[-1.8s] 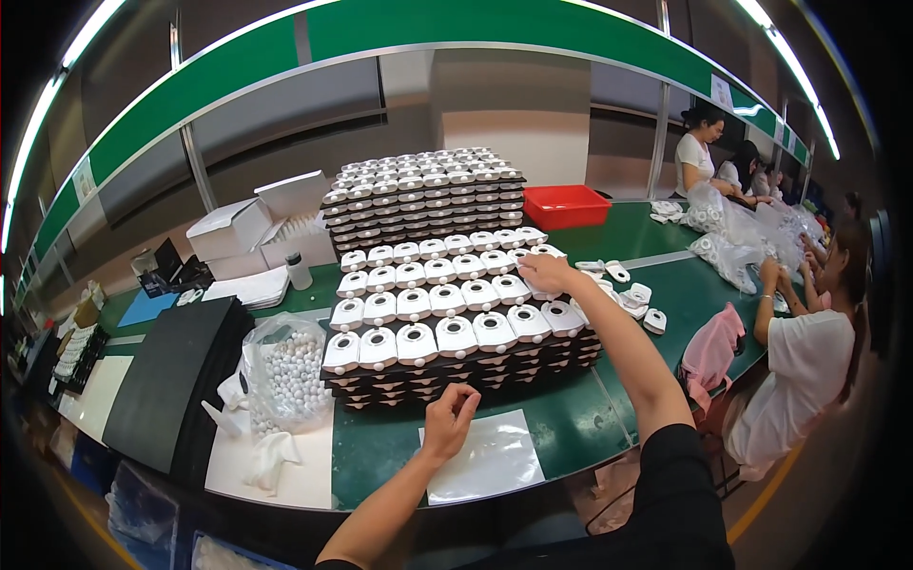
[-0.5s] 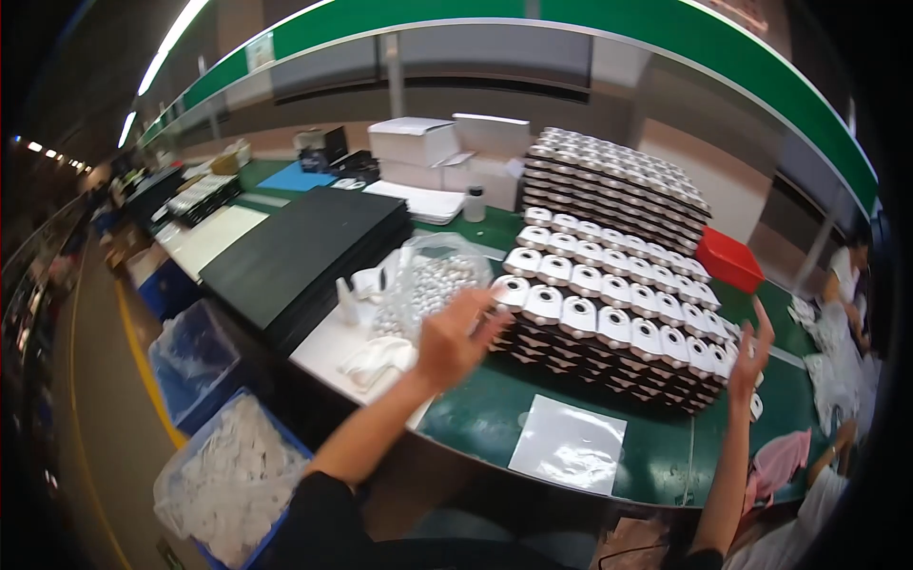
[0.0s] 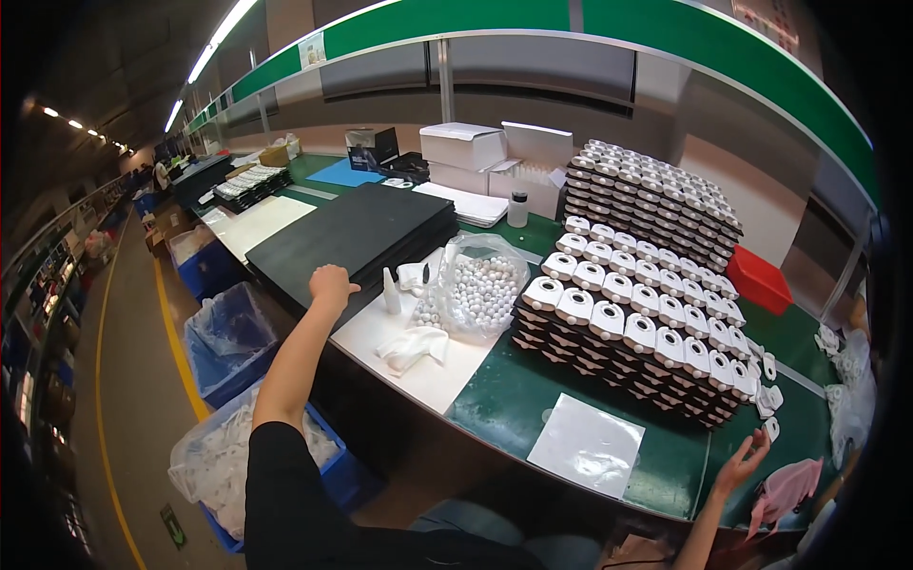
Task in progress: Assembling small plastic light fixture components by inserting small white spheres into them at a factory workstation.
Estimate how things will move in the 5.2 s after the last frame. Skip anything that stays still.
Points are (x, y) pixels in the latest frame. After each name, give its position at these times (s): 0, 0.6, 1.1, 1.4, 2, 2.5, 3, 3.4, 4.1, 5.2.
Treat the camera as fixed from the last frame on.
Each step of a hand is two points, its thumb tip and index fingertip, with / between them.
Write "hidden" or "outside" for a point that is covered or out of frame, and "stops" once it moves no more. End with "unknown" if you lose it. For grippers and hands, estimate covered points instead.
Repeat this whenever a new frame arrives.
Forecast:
black flat board: (349, 235) (361, 185) (552, 98) (660, 241) (663, 304) (660, 307) (657, 305) (658, 306) (657, 307) (652, 299)
left hand: (360, 287)/(337, 282) (300, 222)/(293, 224) (417, 167)/(411, 154) (514, 260)/(537, 242) (572, 327)/(578, 295) (500, 280)/(501, 280) (501, 283)/(505, 290) (498, 281)/(507, 286) (498, 289)/(504, 282) (507, 290)/(510, 283)
right hand: (754, 440)/(765, 430) (741, 438)/(753, 425) (737, 445)/(750, 431) (734, 442)/(746, 429) (734, 444)/(741, 435) (749, 423)/(768, 407) (747, 401)/(763, 384) (745, 403)/(766, 386) (739, 409)/(762, 394) (737, 411)/(761, 394)

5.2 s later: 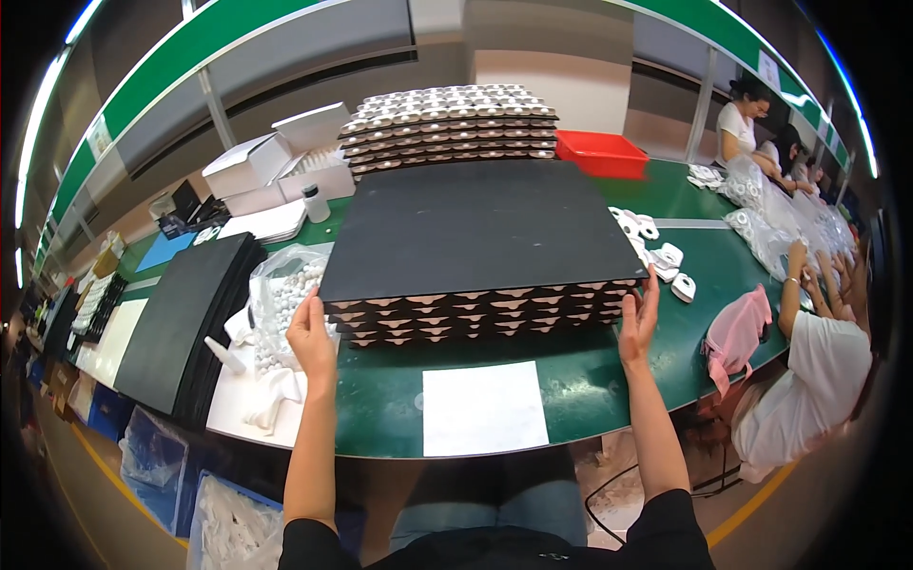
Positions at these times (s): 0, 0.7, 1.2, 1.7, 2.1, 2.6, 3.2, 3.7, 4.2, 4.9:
white plastic fixture housing: hidden hidden hidden hidden hidden (657, 243) (628, 369) (571, 373) (508, 379) (499, 392)
left hand: (316, 300)/(318, 290) (303, 302)/(305, 291) (388, 350)/(399, 342) (357, 352)/(362, 342) (360, 349)/(368, 340) (390, 348)/(401, 341) (481, 354)/(488, 355) (470, 349)/(477, 336) (473, 326)/(486, 343) (485, 345)/(491, 339)
right hand: (632, 296)/(651, 266) (623, 299)/(651, 267) (637, 263)/(664, 240) (598, 224)/(619, 201) (607, 251)/(617, 230) (653, 250)/(661, 247) (635, 374)/(641, 353) (587, 383)/(590, 365) (525, 387)/(523, 379) (522, 393)/(520, 385)

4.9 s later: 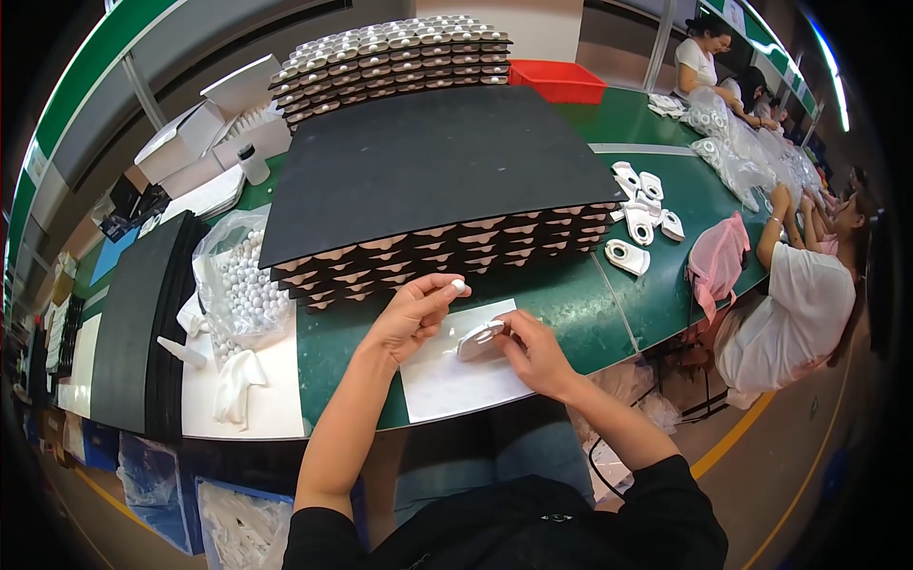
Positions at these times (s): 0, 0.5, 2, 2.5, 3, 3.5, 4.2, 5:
white plastic fixture housing: (479, 339) (528, 304) (503, 281) (377, 210) (302, 173) (295, 176) stops
white plastic fixture housing: (626, 256) (626, 256) (626, 256) (626, 256) (626, 256) (626, 256) (632, 294) (485, 330)
small white sphere: (459, 286) (465, 294) (478, 306) hidden hidden hidden hidden hidden
small white sphere: hidden hidden hidden hidden hidden (434, 293) (452, 284) (455, 279)
left hand: (457, 289)/(461, 281) (464, 299)/(466, 284) (483, 319)/(477, 300) (466, 284)/(473, 273) (451, 304)/(461, 277) (431, 271)/(451, 281) (448, 279)/(458, 281) (448, 281)/(457, 275)
right hand: (504, 337)/(501, 328) (530, 307)/(526, 301) (510, 291)/(503, 273) (406, 210)/(397, 188) (309, 165)/(320, 166) (467, 155)/(456, 137) (641, 298)/(641, 277) (504, 333)/(502, 324)

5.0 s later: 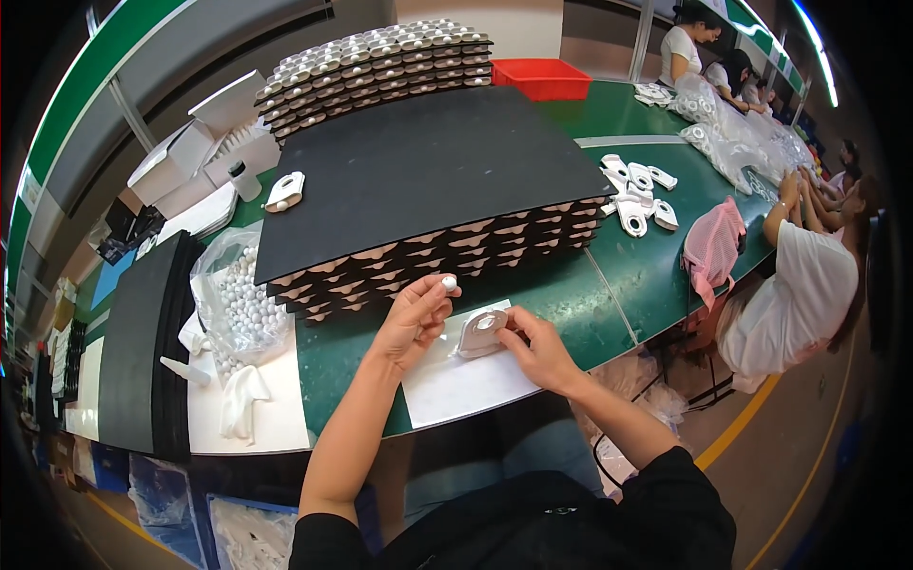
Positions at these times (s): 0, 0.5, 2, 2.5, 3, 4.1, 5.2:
white plastic fixture housing: (482, 332) (482, 337) (517, 282) (507, 285) (476, 279) (321, 176) (321, 176)
small white sphere: (449, 284) (452, 283) (470, 296) (472, 305) hidden hidden hidden
left hand: (442, 285)/(451, 279) (447, 288)/(456, 273) (470, 306)/(471, 291) (475, 314)/(470, 297) (475, 319)/(463, 282) (448, 293)/(455, 280) (447, 291)/(448, 279)
right hand: (502, 334)/(500, 325) (504, 333)/(503, 325) (520, 293)/(516, 281) (512, 291)/(501, 281) (496, 286)/(490, 274) (383, 149)/(380, 139) (617, 296)/(604, 280)

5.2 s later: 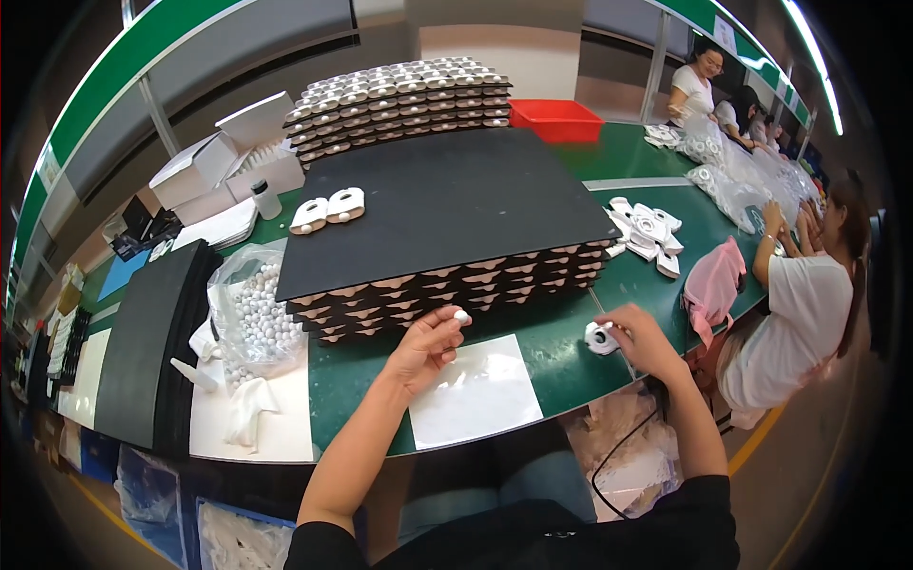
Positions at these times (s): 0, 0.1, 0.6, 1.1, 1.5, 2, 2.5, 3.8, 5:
white plastic fixture housing: (602, 338) (601, 343) (561, 349) (490, 364) (496, 362) (510, 354) (525, 363) (518, 325) (388, 194)
small white sphere: (461, 316) (460, 315) (460, 318) (464, 316) (462, 317) (463, 317) (473, 329) (484, 337) hidden
left hand: (459, 324)/(460, 313) (457, 321)/(461, 311) (457, 322)/(461, 312) (459, 322)/(465, 308) (458, 322)/(464, 309) (460, 321)/(467, 309) (470, 336)/(475, 317) (477, 336)/(485, 338) (431, 298)/(468, 327)
right hand: (618, 336)/(607, 321) (619, 335)/(600, 314) (585, 353)/(578, 338) (506, 369)/(504, 360) (511, 367)/(511, 360) (514, 361)/(509, 354) (529, 360)/(535, 355) (520, 327)/(519, 324) (401, 179)/(406, 183)

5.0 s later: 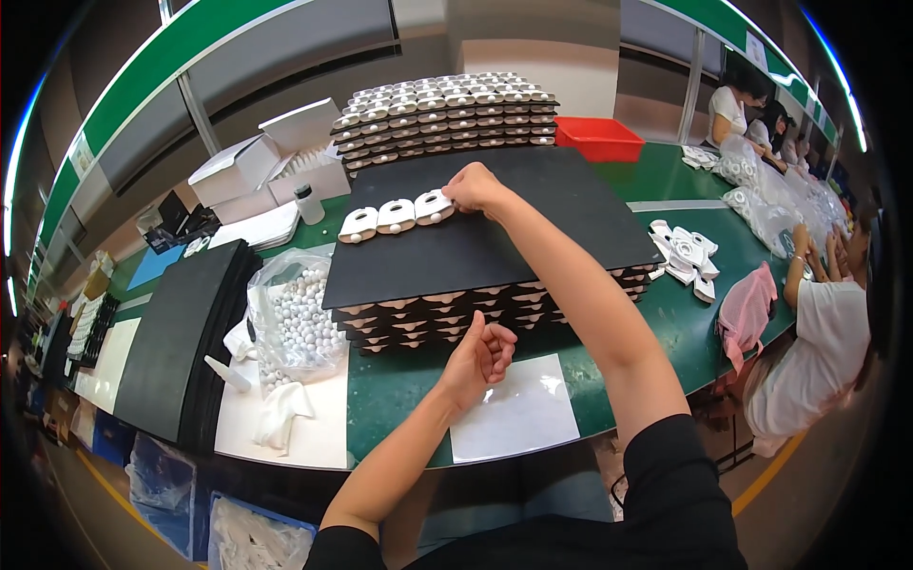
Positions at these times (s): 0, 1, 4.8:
left hand: (475, 312)/(510, 342) (486, 305)/(516, 335) (308, 304)/(311, 296)
right hand: (446, 192)/(450, 196) (655, 281)/(659, 273) unknown

